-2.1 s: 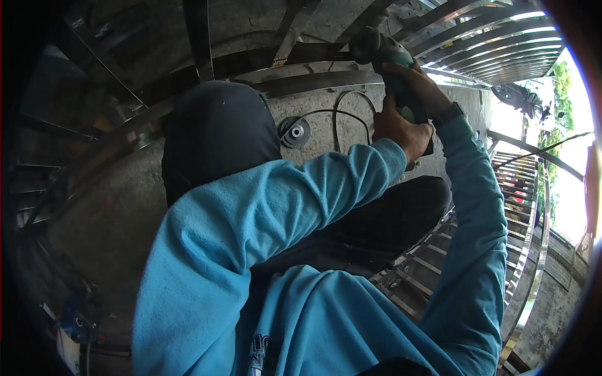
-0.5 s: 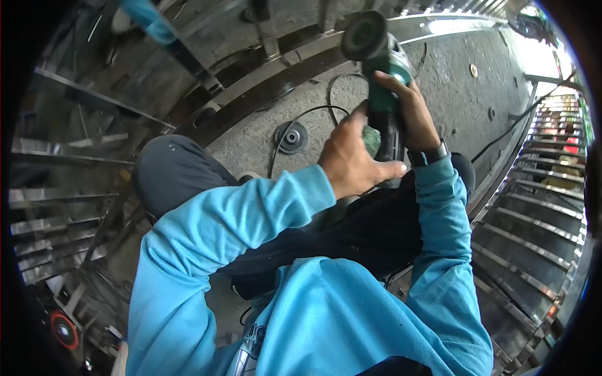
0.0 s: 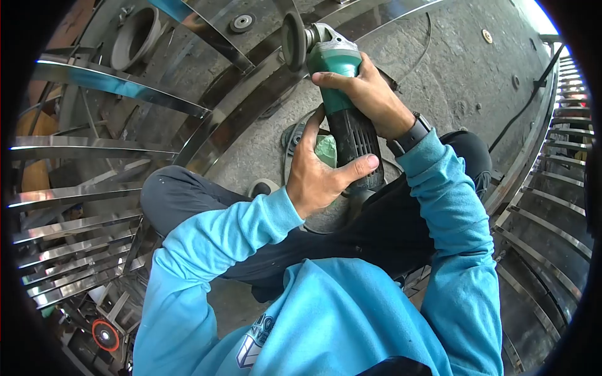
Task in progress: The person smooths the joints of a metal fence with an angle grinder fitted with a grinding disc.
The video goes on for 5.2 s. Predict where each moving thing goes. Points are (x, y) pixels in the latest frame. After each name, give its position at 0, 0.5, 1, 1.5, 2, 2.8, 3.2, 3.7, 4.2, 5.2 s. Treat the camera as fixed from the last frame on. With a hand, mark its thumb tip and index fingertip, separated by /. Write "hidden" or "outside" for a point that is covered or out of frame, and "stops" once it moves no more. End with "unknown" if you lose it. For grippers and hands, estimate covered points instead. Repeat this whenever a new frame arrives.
green angle grinder: (340, 102) (317, 90) (317, 87) (254, 95) (247, 99) (278, 100) (237, 102) (241, 101) (246, 101) (240, 100)
green polishing compound block: (325, 150) (314, 138) (325, 156) (293, 139) (275, 136) (309, 164) (266, 137) (274, 133) (282, 149) (280, 145)
left hand: (376, 163)/(334, 108) (359, 150)/(298, 88) (366, 167)/(290, 96) (330, 129)/(252, 109) (302, 122)/(246, 113) (344, 175)/(276, 116) (275, 124)/(247, 108) (292, 124)/(249, 108) (297, 149)/(263, 110) (291, 152)/(271, 106)
right hand: (315, 76)/(331, 61) (293, 75)/(308, 56) (308, 82)/(313, 45) (234, 103)/(223, 50) (229, 101)/(216, 54) (268, 107)/(272, 44) (223, 107)/(214, 54) (226, 105)/(211, 57) (234, 117)/(229, 53) (243, 112)/(221, 60)

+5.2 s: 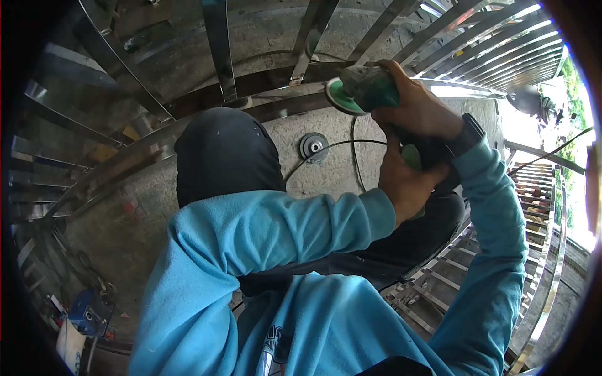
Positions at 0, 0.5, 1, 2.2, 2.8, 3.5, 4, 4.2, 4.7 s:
green angle grinder: (389, 108) (368, 88) (371, 86) (370, 94) (419, 126) (444, 149) (439, 134) (431, 122) (427, 107)
green polishing compound block: (411, 157) (401, 135) (400, 129) (384, 130) (417, 163) (420, 181) (419, 164) (415, 155) (420, 148)
left hand: (447, 169)/(399, 126) (438, 140)/(391, 102) (435, 133)/(386, 97) (414, 135)/(360, 101) (438, 186)/(400, 130) (421, 206)/(444, 168) (431, 198)/(443, 152) (434, 181)/(426, 125) (436, 166)/(420, 114)
right hand: (379, 115)/(379, 65) (360, 97)/(356, 47) (360, 91)/(358, 45) (352, 91)/(367, 49) (409, 113)/(412, 95) (454, 135)/(436, 132) (444, 121)/(424, 117) (439, 106)/(420, 103) (432, 93)/(414, 97)

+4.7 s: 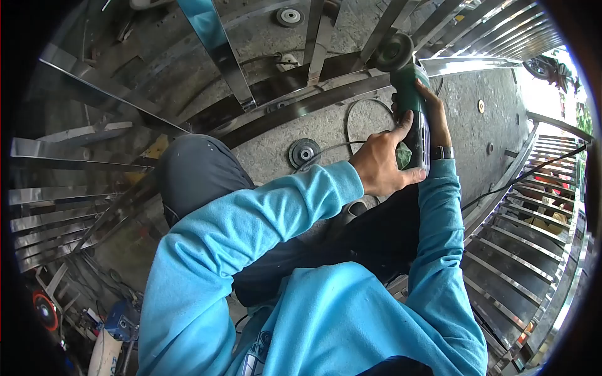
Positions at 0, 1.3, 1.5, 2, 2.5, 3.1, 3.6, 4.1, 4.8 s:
green angle grinder: (410, 100) (396, 94) (389, 90) (425, 117) (390, 88) (382, 77) (391, 86) (388, 90) (375, 79)
green polishing compound block: (403, 155) (402, 166) (394, 162) (417, 194) (407, 167) (401, 147) (404, 170) (407, 163) (398, 152)
left hand: (422, 177)/(402, 111) (446, 159)/(417, 109) (438, 152)/(406, 106) (460, 185)/(449, 145) (447, 145)/(426, 113) (437, 125)/(413, 90) (443, 141)/(437, 127) (446, 142)/(428, 115) (435, 120)/(418, 102)
right hand: (417, 80)/(398, 87) (378, 94)/(401, 50) (369, 92)/(396, 48) (406, 114)/(429, 71) (376, 94)/(393, 47) (368, 78)/(382, 32) (377, 91)/(395, 44) (373, 93)/(381, 42) (362, 81)/(373, 34)

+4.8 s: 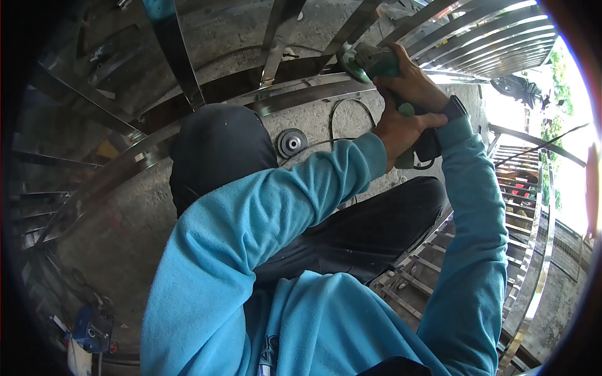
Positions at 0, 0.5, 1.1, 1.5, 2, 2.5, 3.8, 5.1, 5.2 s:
green angle grinder: (388, 79) (393, 83) (407, 97) (407, 96) (393, 85) (406, 96) (392, 87) (397, 94) (391, 87)
green polishing compound block: (405, 139) (407, 141) (415, 161) (421, 141) (411, 132) (425, 140) (411, 132) (409, 146) (405, 140)
left hand: (441, 115)/(422, 102) (443, 116)/(430, 110) (451, 143)/(424, 120) (453, 149)/(416, 110) (447, 128)/(419, 104) (459, 144)/(430, 112) (445, 127)/(423, 110) (447, 142)/(418, 117) (442, 131)/(411, 109)

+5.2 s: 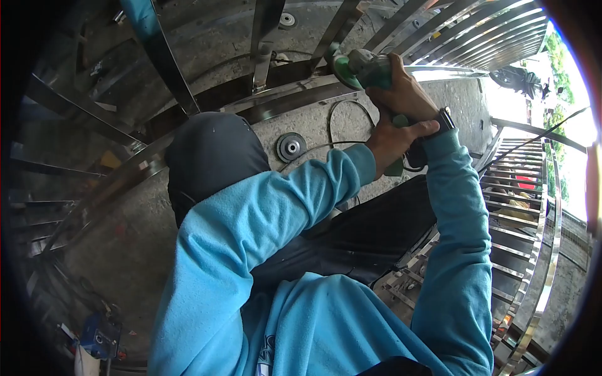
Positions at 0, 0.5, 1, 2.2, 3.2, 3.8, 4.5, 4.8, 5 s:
green angle grinder: (382, 85) (397, 98) (379, 92) (360, 107) (480, 132) (470, 122) (425, 134) (430, 135) (420, 142)
green polishing compound block: (399, 136) (403, 144) (398, 126) (400, 142) hidden hidden (439, 178) (444, 171) (450, 158)
left hand: (434, 125)/(404, 106) (441, 141)/(417, 118) (428, 139)/(384, 113) (420, 153)/(355, 134) (471, 223)/(451, 158) (453, 169)/(464, 132) (435, 187)/(437, 153) (453, 187)/(443, 145) (473, 194)/(439, 133)
right hand: (369, 90)/(389, 56) (381, 101)/(402, 73) (383, 84)/(371, 93) (365, 108)/(358, 93) (470, 115)/(469, 114) (482, 111)/(466, 104) (421, 121)/(406, 127) (421, 122)/(410, 130) (422, 126)/(406, 135)

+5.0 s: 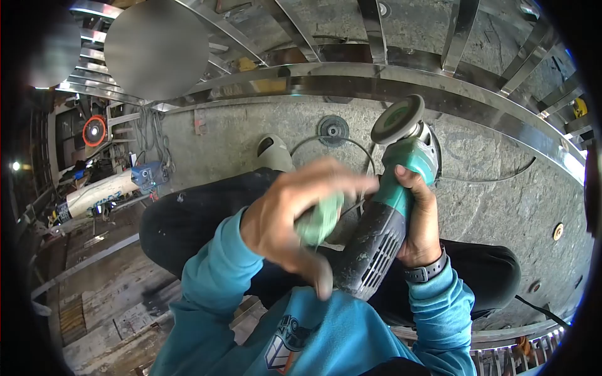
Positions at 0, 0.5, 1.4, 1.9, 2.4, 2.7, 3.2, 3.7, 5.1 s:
green angle grinder: (393, 194) (385, 190) (399, 173) (414, 176) (459, 198) (467, 198) (464, 187) (434, 126) (423, 95)
green polishing compound block: (320, 218) (295, 146) (360, 88) (348, 196) (394, 233) (401, 233) (414, 234) (429, 236) (438, 202)
left hand: (308, 314)/(372, 178) (248, 111)/(290, 111) (385, 87)/(359, 60) (359, 158)/(378, 153) (384, 256)/(433, 240) (397, 247)/(443, 234) (408, 279)/(445, 186) (452, 259)/(424, 156) (460, 228)/(417, 127)
right hand: (402, 168)/(384, 172) (383, 170)/(400, 155) (382, 171)/(432, 129) (405, 161)/(442, 144) (471, 169)/(464, 165) (478, 176)/(476, 173) (472, 174)/(465, 169) (440, 109)/(438, 105) (427, 67)/(425, 76)

